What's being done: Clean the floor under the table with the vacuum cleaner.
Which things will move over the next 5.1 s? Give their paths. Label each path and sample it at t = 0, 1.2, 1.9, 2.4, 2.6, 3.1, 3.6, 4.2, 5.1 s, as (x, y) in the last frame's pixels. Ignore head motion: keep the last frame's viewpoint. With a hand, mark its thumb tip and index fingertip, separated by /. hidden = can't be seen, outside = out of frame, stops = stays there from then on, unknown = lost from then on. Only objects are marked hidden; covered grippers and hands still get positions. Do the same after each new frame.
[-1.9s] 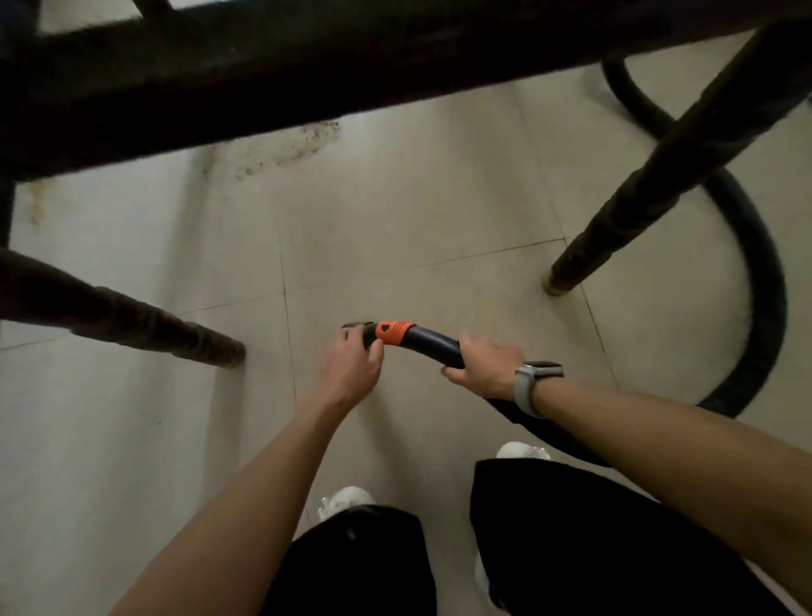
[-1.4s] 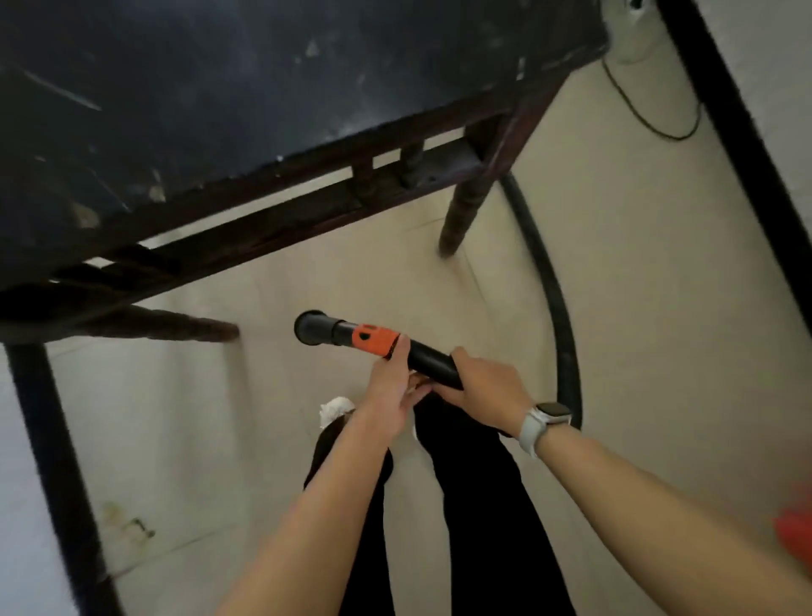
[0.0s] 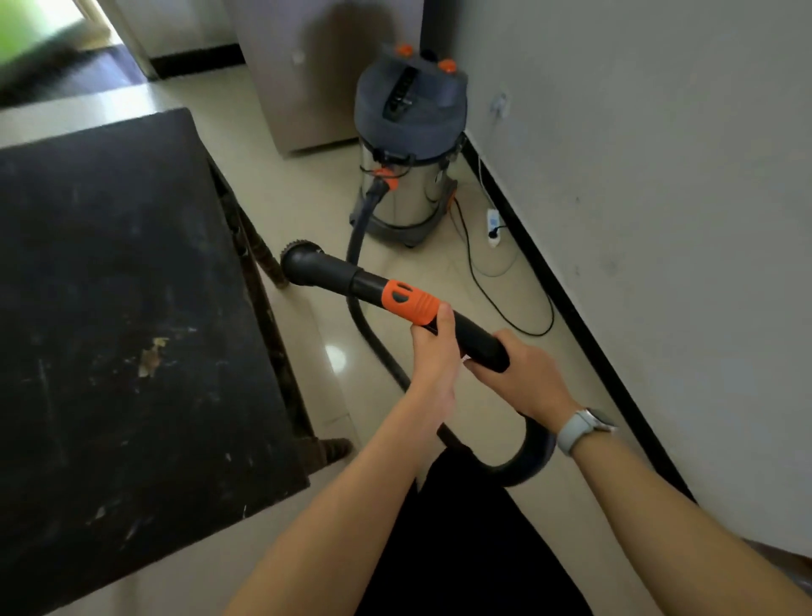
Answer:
black vacuum hose wand with orange collar and brush nozzle: (429, 311) outside outside outside outside outside outside outside outside
left hand: (449, 307)/(445, 309) outside outside outside outside outside outside outside outside
right hand: (466, 362)/(485, 352) (220, 14)/(237, 16) outside outside outside outside (149, 7)/(168, 10) outside outside

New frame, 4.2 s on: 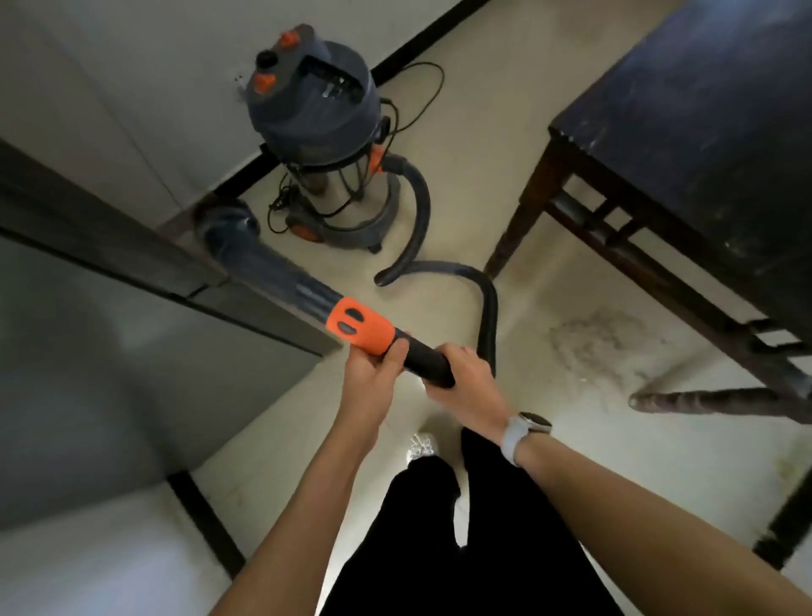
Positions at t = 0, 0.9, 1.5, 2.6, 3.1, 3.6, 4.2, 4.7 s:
black vacuum hose wand with orange collar and brush nozzle: (381, 339) (615, 511) (549, 412) (467, 341) (476, 338) (484, 342) (492, 350) (498, 354)
left hand: (400, 341)/(399, 327) (522, 558)/(495, 552) (479, 450)/(472, 427) (453, 395)/(447, 377) (466, 382)/(457, 369) (466, 384)/(460, 371) (466, 393)/(465, 379) (471, 398)/(470, 384)
right hand: (424, 378)/(427, 365) (573, 508)/(567, 513) (526, 403)/(524, 405) (453, 345)/(457, 349) (467, 335)/(467, 341) (475, 334)/(474, 342) (484, 342)/(483, 347) (492, 346)/(489, 350)

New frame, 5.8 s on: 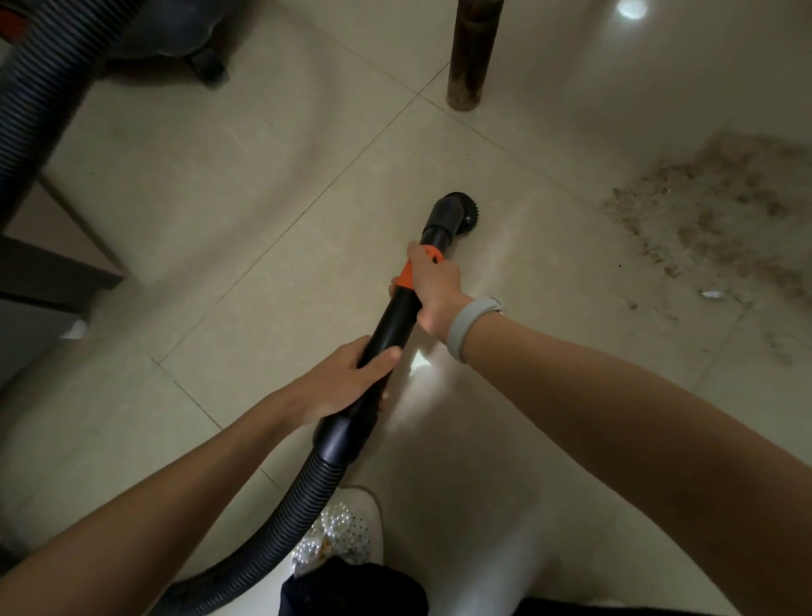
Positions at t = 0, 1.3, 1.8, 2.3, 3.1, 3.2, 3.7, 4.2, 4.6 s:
black vacuum hose wand with orange collar and brush nozzle: (409, 295) (402, 407) (384, 434) (460, 386) (581, 440) (607, 450) (646, 463) (662, 521) (668, 542)
left hand: (405, 350)/(393, 364) (393, 446)/(354, 466) (383, 493)/(331, 498) (464, 423)/(429, 436) (582, 482)/(539, 474) (608, 492)/(565, 481) (637, 495)/(591, 480) (662, 564)/(619, 527) (650, 572)/(606, 525)
right hand: (402, 250)/(412, 263) (441, 350)/(429, 365) (428, 376)/(419, 391) (494, 322)/(486, 340) (603, 397)/(611, 412) (629, 410)/(637, 426) (696, 436)/(699, 453) (740, 511)/(720, 515) (746, 529)/(737, 541)

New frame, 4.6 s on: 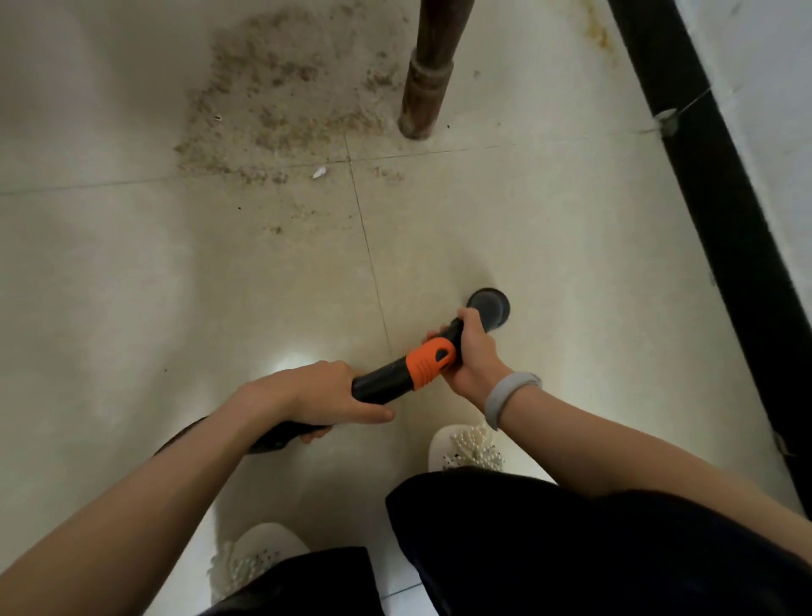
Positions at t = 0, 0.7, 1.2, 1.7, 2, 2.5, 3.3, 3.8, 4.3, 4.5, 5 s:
black vacuum hose wand with orange collar and brush nozzle: (409, 373) (326, 312) (387, 272) (423, 232) (391, 237) (381, 235) (342, 285) (307, 292) (246, 291) (194, 290) (124, 300)
left hand: (394, 415)/(365, 409) (334, 350)/(314, 366) (368, 342)/(350, 348) (394, 284)/(363, 283) (363, 298)/(336, 302) (361, 294)/(338, 304) (333, 357)/(319, 369) (306, 363)/(296, 379) (256, 349)/(251, 367) (214, 352)/(217, 379) (153, 355)/(164, 378)
right hand: (446, 312)/(446, 325) (313, 281)/(326, 286) (372, 239)/(381, 245) (415, 195)/(418, 205) (379, 203)/(386, 210) (367, 199)/(376, 206) (320, 250)/(331, 254) (280, 250)/(298, 256) (210, 255)/(234, 257) (165, 281)/(179, 282) (295, 361)/(265, 320)

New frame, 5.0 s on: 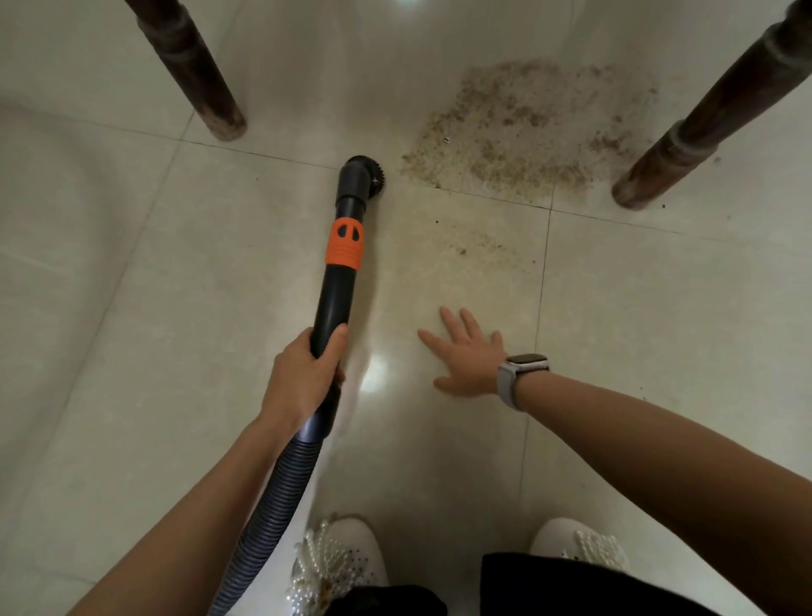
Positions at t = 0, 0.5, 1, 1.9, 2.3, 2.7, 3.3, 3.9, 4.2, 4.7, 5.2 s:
black vacuum hose wand with orange collar and brush nozzle: (340, 272) (359, 298) (198, 274) (278, 286) (212, 242) (255, 235) (236, 239) (339, 246) (347, 250) (346, 233) (355, 194)
left hand: (341, 326)/(339, 350) (349, 352)/(341, 365) (217, 325)/(227, 353) (271, 342)/(270, 365) (225, 291)/(229, 316) (259, 286)/(258, 310) (244, 289)/(240, 316) (335, 300)/(326, 320) (338, 303)/(329, 328) (336, 284)/(330, 314) (348, 230)/(333, 266)
right hand: (434, 378)/(420, 328) (422, 320)/(421, 305) (409, 354)/(397, 319) (427, 366)/(400, 328) (440, 397)/(397, 327) (441, 396)/(396, 327) (440, 396)/(396, 327) (442, 390)/(396, 327) (436, 368)/(400, 325) (340, 205)/(350, 217) (355, 162)/(354, 178)

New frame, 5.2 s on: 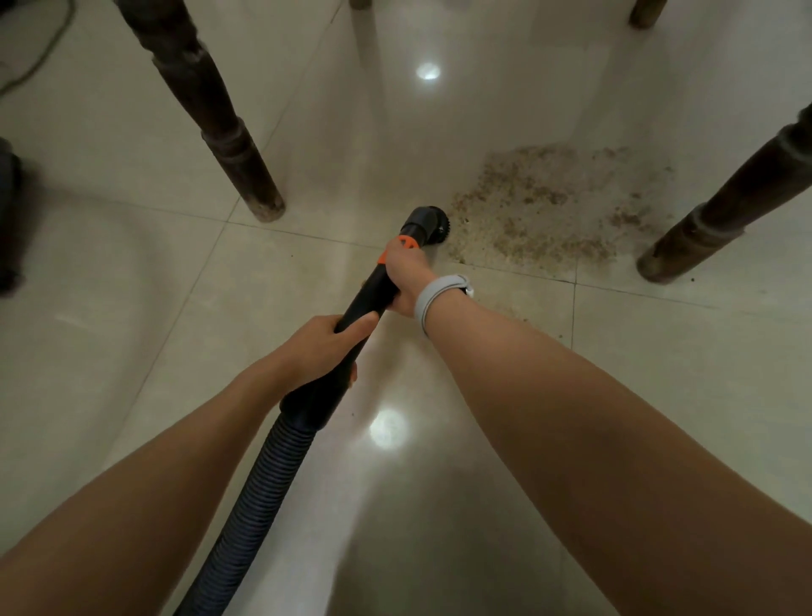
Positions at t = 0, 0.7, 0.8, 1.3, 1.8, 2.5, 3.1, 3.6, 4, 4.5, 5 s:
black vacuum hose wand with orange collar and brush nozzle: (384, 278) (400, 302) (398, 300) (424, 309) (457, 317) (508, 320) (586, 319) (589, 324) (550, 322) (480, 315) (435, 297)
left hand: (378, 314)/(363, 349) (393, 347)/(380, 378) (391, 342)/(377, 376) (417, 352)/(401, 383) (450, 365)/(431, 396) (500, 366)/(476, 394) (582, 362)/(556, 385) (584, 371)/(544, 378) (543, 372)/(508, 381) (471, 364)/(447, 375) (430, 342)/(413, 364)
right hand: (385, 247)/(384, 261) (405, 268)/(404, 289) (403, 264)/(403, 286) (430, 273)/(430, 291) (461, 284)/(456, 298) (513, 288)/(502, 303) (593, 284)/(578, 298) (598, 288)/(574, 307) (559, 286)/(538, 306) (488, 278)/(470, 299) (424, 280)/(424, 290)

